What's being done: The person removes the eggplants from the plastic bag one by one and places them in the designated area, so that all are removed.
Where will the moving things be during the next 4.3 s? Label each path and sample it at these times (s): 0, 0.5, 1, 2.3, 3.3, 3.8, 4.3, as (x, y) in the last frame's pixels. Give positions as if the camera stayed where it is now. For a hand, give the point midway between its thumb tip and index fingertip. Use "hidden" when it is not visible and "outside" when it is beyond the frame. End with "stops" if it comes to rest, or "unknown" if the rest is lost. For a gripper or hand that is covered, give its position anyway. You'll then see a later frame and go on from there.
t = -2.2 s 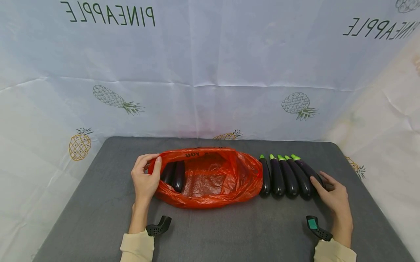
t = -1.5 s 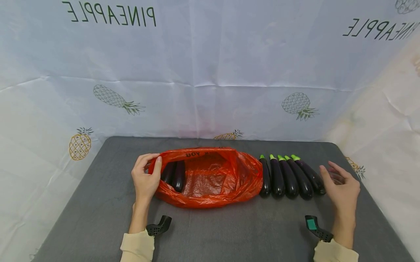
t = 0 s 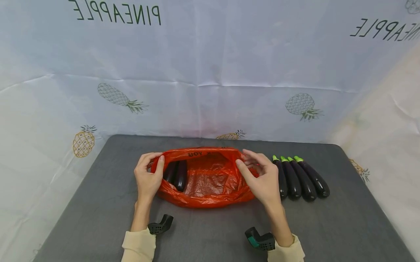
dark purple eggplant: (182, 175) (182, 175) (182, 175) (182, 174) (192, 172) (195, 175) (198, 175)
right hand: (241, 159) (207, 167) (187, 171) (180, 177) (192, 177) (195, 180) (199, 180)

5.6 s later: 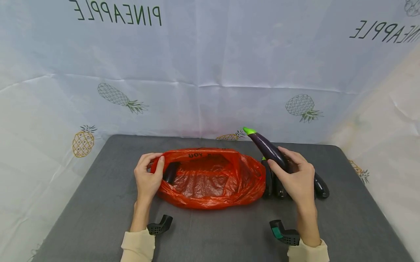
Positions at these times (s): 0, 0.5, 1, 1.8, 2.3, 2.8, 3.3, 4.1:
dark purple eggplant: (269, 150) (288, 148) (297, 150) (329, 160) (329, 168) (326, 172) stops
right hand: (275, 156) (296, 155) (306, 156) (339, 165) (340, 174) (337, 178) stops

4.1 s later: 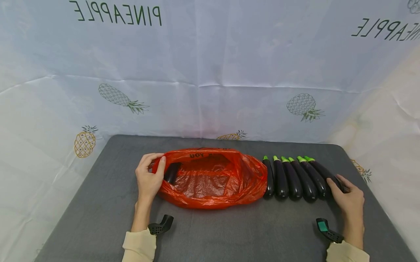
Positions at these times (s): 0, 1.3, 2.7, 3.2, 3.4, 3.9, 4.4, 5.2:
dark purple eggplant: (172, 173) (172, 173) (172, 173) (172, 173) (173, 173) (173, 173) (181, 177) (189, 173)
right hand: (338, 178) (318, 156) (179, 166) (172, 168) (171, 169) (169, 175) (178, 172) (186, 176)

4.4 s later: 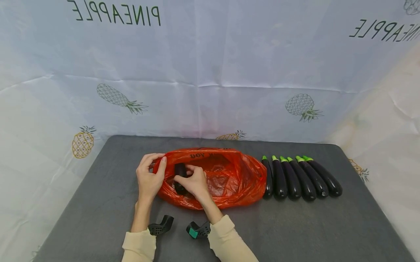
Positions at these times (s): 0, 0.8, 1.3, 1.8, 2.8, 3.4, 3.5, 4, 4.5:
dark purple eggplant: (180, 178) (188, 174) (192, 173) (197, 174) (230, 154) (280, 151) (291, 151) (332, 161) (342, 165)
right hand: (178, 173) (185, 176) (189, 174) (195, 178) (232, 158) (284, 155) (295, 156) (341, 165) (352, 170)

